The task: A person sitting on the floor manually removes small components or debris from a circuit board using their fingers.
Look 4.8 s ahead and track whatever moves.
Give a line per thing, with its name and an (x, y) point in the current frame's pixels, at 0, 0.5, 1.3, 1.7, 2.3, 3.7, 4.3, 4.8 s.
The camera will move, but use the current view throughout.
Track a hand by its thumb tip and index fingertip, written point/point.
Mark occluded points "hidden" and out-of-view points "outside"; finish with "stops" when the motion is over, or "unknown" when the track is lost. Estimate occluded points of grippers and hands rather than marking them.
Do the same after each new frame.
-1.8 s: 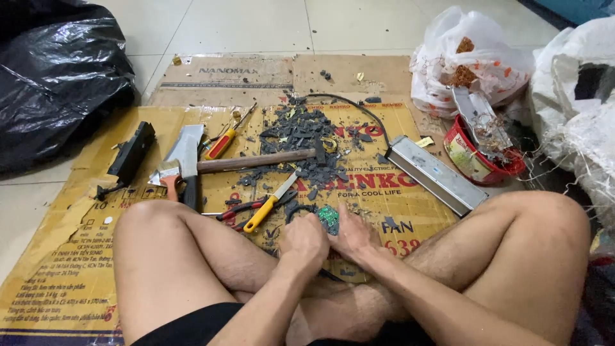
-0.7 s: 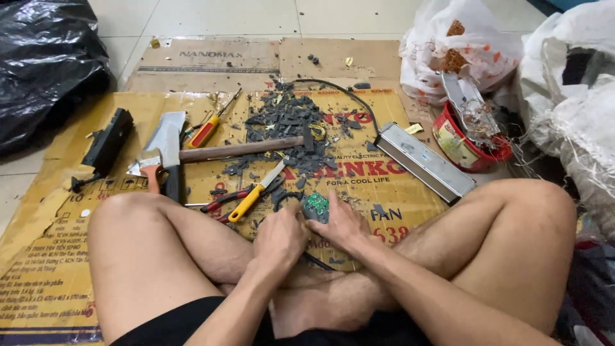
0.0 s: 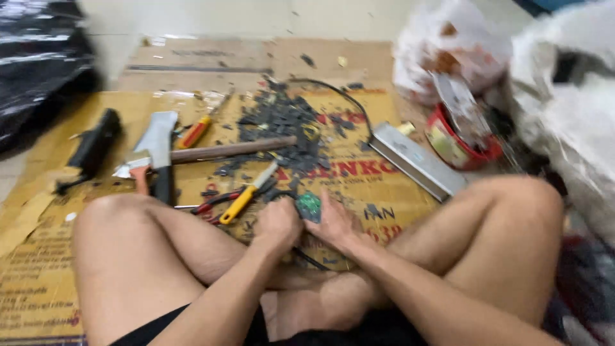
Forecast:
green circuit board with black cable: (320, 217) (329, 215) (331, 213) (326, 213) (348, 196) (348, 200) (350, 201) (354, 210)
left hand: (294, 218)/(290, 216) (311, 220)/(310, 221) (313, 219)/(312, 215) (315, 218)/(309, 216) (294, 220)/(301, 217) (302, 235)/(310, 224) (303, 224)/(310, 223) (307, 227)/(314, 225)
right hand: (307, 222)/(322, 194) (312, 218)/(331, 201) (320, 218)/(332, 205) (328, 195)/(325, 219) (332, 216)/(321, 191) (316, 223)/(315, 196) (316, 222)/(319, 194) (326, 222)/(327, 194)

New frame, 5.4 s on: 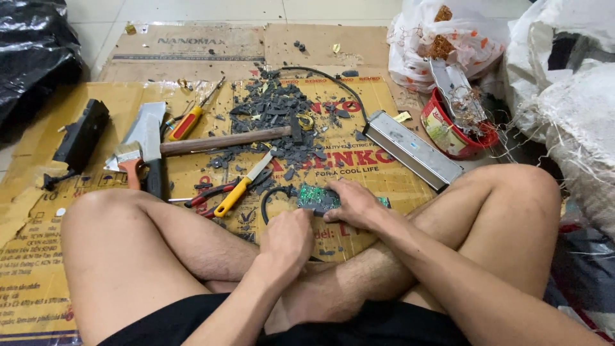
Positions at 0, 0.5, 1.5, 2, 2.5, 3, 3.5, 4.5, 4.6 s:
left hand: (300, 222)/(307, 229) (311, 231)/(312, 213) (303, 223)/(305, 227) (295, 219)/(293, 223) (305, 225)/(309, 216) (307, 218)/(303, 209) (315, 212)/(316, 201) (306, 214)/(309, 203) (309, 225)/(307, 202)
right hand: (327, 220)/(326, 190) (327, 217)/(324, 190) (324, 215)/(325, 190) (321, 216)/(324, 191) (324, 216)/(326, 192) (322, 215)/(325, 182) (326, 211)/(325, 189) (319, 211)/(326, 187) (320, 209)/(325, 188)

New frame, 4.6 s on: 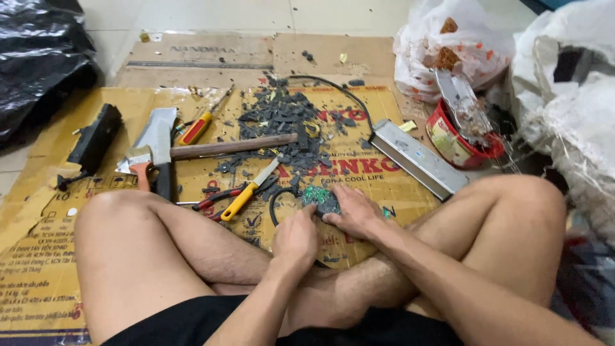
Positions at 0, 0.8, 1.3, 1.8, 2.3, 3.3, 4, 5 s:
left hand: (315, 231)/(314, 208) (302, 217)/(315, 213) (323, 220)/(329, 216) (330, 228)/(332, 215) (325, 220)/(330, 216) (324, 208)/(322, 212) (334, 214)/(328, 211) (336, 212)/(326, 214)
right hand: (326, 215)/(332, 194) (327, 216)/(332, 191) (339, 220)/(343, 194) (336, 221)/(342, 198) (340, 223)/(346, 201) (340, 214)/(345, 202) (339, 214)/(347, 199) (339, 211)/(345, 196)

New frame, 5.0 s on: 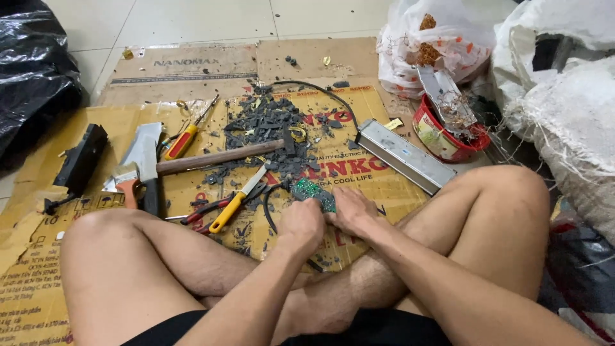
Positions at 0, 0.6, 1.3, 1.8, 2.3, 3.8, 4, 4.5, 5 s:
green circuit board with black cable: (332, 203) (332, 202) (331, 202) (333, 202) (333, 206) (322, 220) stops
left hand: (325, 216)/(315, 219) (316, 213)/(322, 210) (315, 210)/(320, 205) (319, 208)/(320, 205) (298, 217)/(306, 206) (302, 217)/(308, 221) (305, 222)/(309, 220) (312, 222)/(312, 217) (312, 223)/(317, 217)
right hand: (329, 214)/(334, 199) (332, 211)/(336, 197) (328, 214)/(334, 197) (331, 211)/(336, 194) (319, 205)/(325, 187) (303, 226)/(331, 205) (296, 232)/(323, 211) (324, 206)/(325, 221) (329, 217)/(330, 218)

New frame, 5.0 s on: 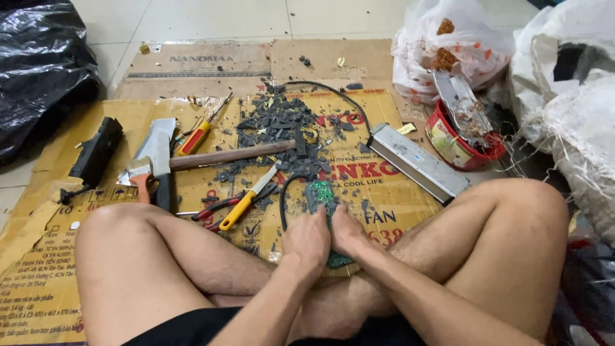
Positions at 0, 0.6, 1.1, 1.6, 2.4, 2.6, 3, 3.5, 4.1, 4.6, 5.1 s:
green circuit board with black cable: (329, 222) (327, 224) (327, 222) (320, 222) (316, 220) (319, 221) (318, 218) stops
left hand: (320, 225)/(325, 219) (328, 222)/(323, 230) (323, 220)/(324, 219) (305, 231)/(316, 223) (304, 241)/(318, 228) (307, 237)/(323, 229) (318, 229)/(327, 220) (313, 230)/(324, 223) (311, 227)/(327, 220) (316, 223)/(315, 226) (320, 221)/(329, 219)
right hand: (337, 220)/(338, 222) (343, 209)/(337, 223) (344, 203)/(331, 232) (313, 233)/(328, 215) (324, 238)/(330, 229) (327, 238)/(335, 227) (331, 233)/(332, 225) (323, 237)/(321, 231) (311, 239)/(309, 236) (311, 235)/(313, 233) (313, 230)/(319, 232)

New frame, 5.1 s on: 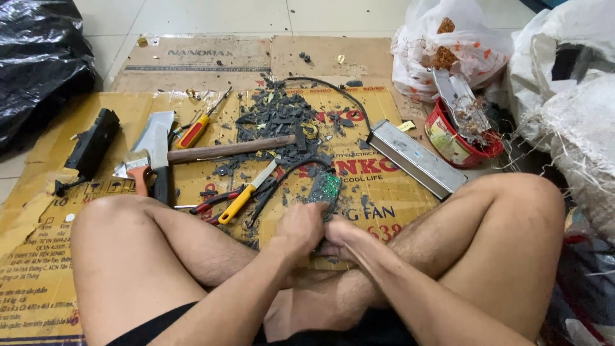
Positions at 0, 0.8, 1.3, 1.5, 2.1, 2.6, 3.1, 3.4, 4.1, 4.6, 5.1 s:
green circuit board with black cable: (318, 210) (315, 212) (315, 216) (310, 210) (307, 198) (309, 206) (317, 204) stops
small flat-tip screwdriver: hidden (274, 202) (282, 216) (284, 220) (275, 208) hidden hidden hidden hidden hidden hidden
left hand: (321, 215)/(329, 213) (279, 210)/(282, 202) (286, 224)/(285, 215) (289, 229)/(287, 218) (275, 222)/(275, 209) (301, 239)/(303, 233) (323, 228)/(310, 231) (310, 226)/(310, 222) (300, 224)/(306, 216) (307, 221)/(310, 217) (304, 230)/(310, 218)
right hand: (313, 224)/(319, 226) (316, 204)/(334, 206) (322, 215)/(326, 221) (327, 209)/(322, 220) (312, 221)/(335, 200) (316, 239)/(332, 219) (332, 231)/(338, 219) (329, 232)/(338, 217) (311, 232)/(334, 215) (328, 229)/(336, 221) (326, 230)/(338, 213)

